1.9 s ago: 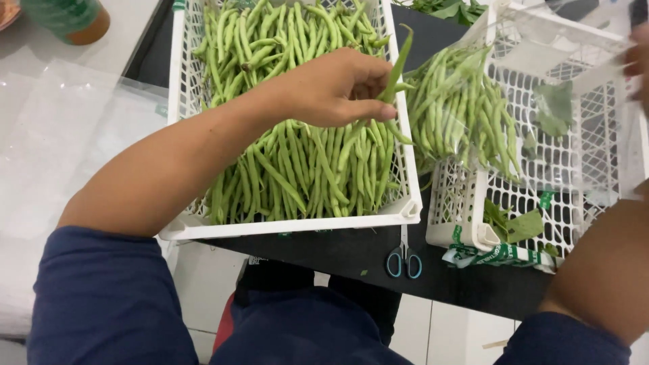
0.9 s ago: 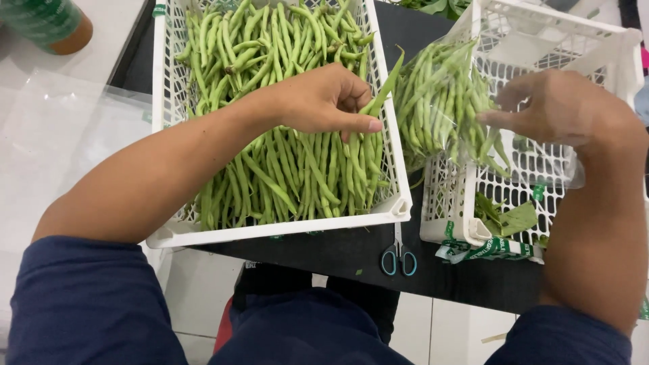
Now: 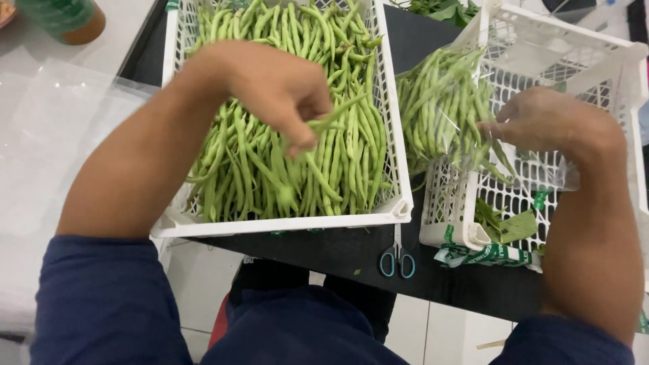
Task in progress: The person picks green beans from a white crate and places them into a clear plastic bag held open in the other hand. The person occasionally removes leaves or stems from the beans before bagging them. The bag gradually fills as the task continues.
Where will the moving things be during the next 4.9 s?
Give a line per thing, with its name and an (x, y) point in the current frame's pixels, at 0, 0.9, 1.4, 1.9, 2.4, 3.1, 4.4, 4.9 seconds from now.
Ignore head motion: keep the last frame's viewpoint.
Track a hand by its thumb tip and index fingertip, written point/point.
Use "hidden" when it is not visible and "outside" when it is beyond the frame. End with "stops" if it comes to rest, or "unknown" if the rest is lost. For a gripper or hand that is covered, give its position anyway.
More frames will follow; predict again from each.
clear plastic bag of green beans: (464, 114) (482, 128) (472, 107) (472, 107) (472, 107) (472, 107) (474, 116) (481, 126)
small bunch of green beans: hidden (528, 93) (560, 64) (605, 25) (442, 112) (422, 96) outside (284, 114)
left hand: (307, 147)/(285, 143) (304, 124)/(253, 122) (293, 91)/(296, 106) (253, 82)/(272, 103) (422, 123)/(435, 97) (394, 113)/(364, 124) (373, 26)/(368, 44) (263, 137)/(251, 165)
right hand: (480, 122)/(496, 147) (533, 97)/(529, 85) unknown

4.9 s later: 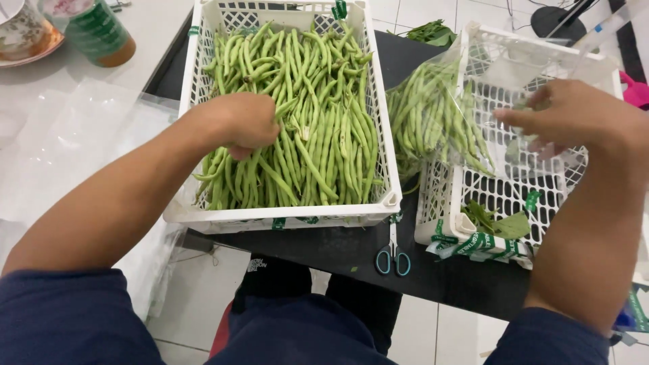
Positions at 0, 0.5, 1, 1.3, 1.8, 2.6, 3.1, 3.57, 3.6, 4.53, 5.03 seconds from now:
clear plastic bag of green beans: (454, 120) (454, 120) (443, 107) stops
curved green bean: hidden hidden hidden hidden hidden (473, 63) (482, 63) (495, 59) (496, 60) (462, 74) (458, 71)
left hand: (264, 130)/(253, 152) (271, 101)/(271, 111) (364, 111)/(339, 115) (361, 106)/(336, 110) stops
right hand: (491, 116)/(524, 125) (507, 99)/(480, 118) (432, 114)/(456, 90) (439, 109)/(452, 94) (449, 103)/(458, 77) (452, 92)/(479, 59) (463, 100)/(483, 32) (473, 83)/(490, 31) (478, 79)/(492, 31) (431, 111)/(469, 58) (439, 114)/(463, 61)

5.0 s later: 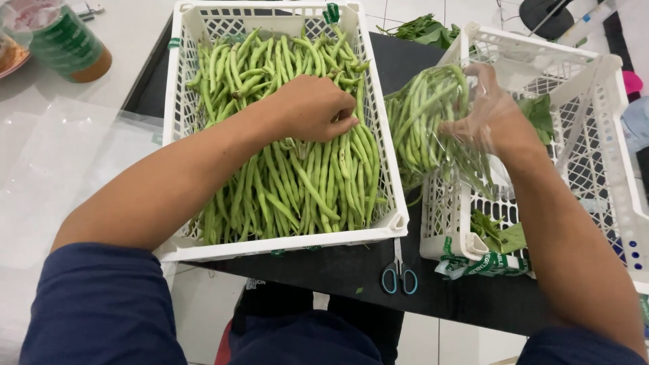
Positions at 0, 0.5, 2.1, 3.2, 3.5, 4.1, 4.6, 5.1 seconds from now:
curved green bean: (461, 83) (475, 82) (636, 6) (378, 127) (371, 127) (314, 82) (275, 145) hidden
left hand: (357, 121)/(330, 128) (357, 122)/(333, 127) (361, 119)/(345, 125) (399, 138)/(425, 108) (400, 137)/(424, 103) (313, 91)/(298, 104) (303, 94)/(281, 113) (303, 116)/(257, 134)
right hand: (442, 129)/(466, 71) (478, 112)/(468, 80) (623, 33)/(623, 27) (396, 139)/(409, 130) (385, 138)/(392, 133) (494, 132)/(488, 128) (451, 134)/(458, 106) (432, 135)/(458, 102)

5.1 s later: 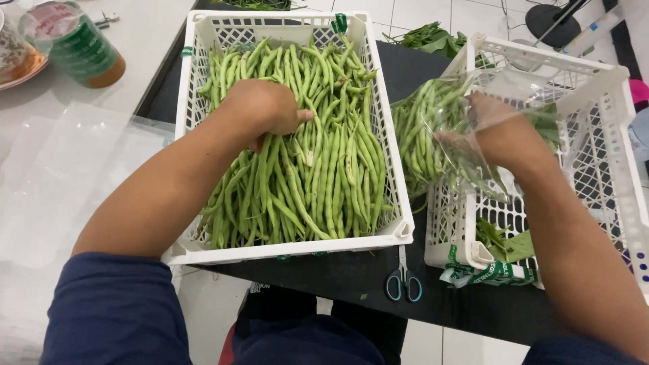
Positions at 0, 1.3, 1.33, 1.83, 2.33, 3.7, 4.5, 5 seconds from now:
small bunch of green beans: hidden hidden hidden (457, 106) (488, 108) outside (414, 118) hidden
left hand: (310, 122)/(266, 139) (254, 109)/(259, 121) (255, 108)/(260, 121) (253, 110)/(259, 131) (272, 107)/(281, 119) (362, 65)/(348, 48) (403, 133)/(420, 111) (281, 111)/(290, 117)
right hand: (437, 142)/(463, 110) (435, 131)/(442, 110) (435, 133)/(441, 111) (460, 114)/(468, 116) (494, 114)/(499, 126) outside (425, 136)/(433, 121) (552, 107)/(558, 125)

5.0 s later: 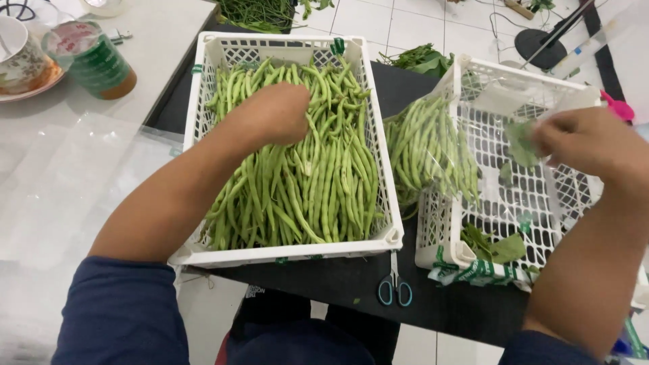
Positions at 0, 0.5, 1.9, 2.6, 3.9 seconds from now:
clear plastic bag of green beans: (444, 150) (444, 150) (439, 151) (439, 147) (426, 176)
left hand: (282, 127)/(290, 132) (269, 125)/(274, 132) (304, 117)/(283, 113) (312, 114)/(290, 102) (370, 131)/(366, 112)
right hand: (522, 126)/(529, 142) (486, 160)/(482, 148) (441, 151)/(458, 128) (448, 150)/(461, 162) (421, 109)/(428, 102)

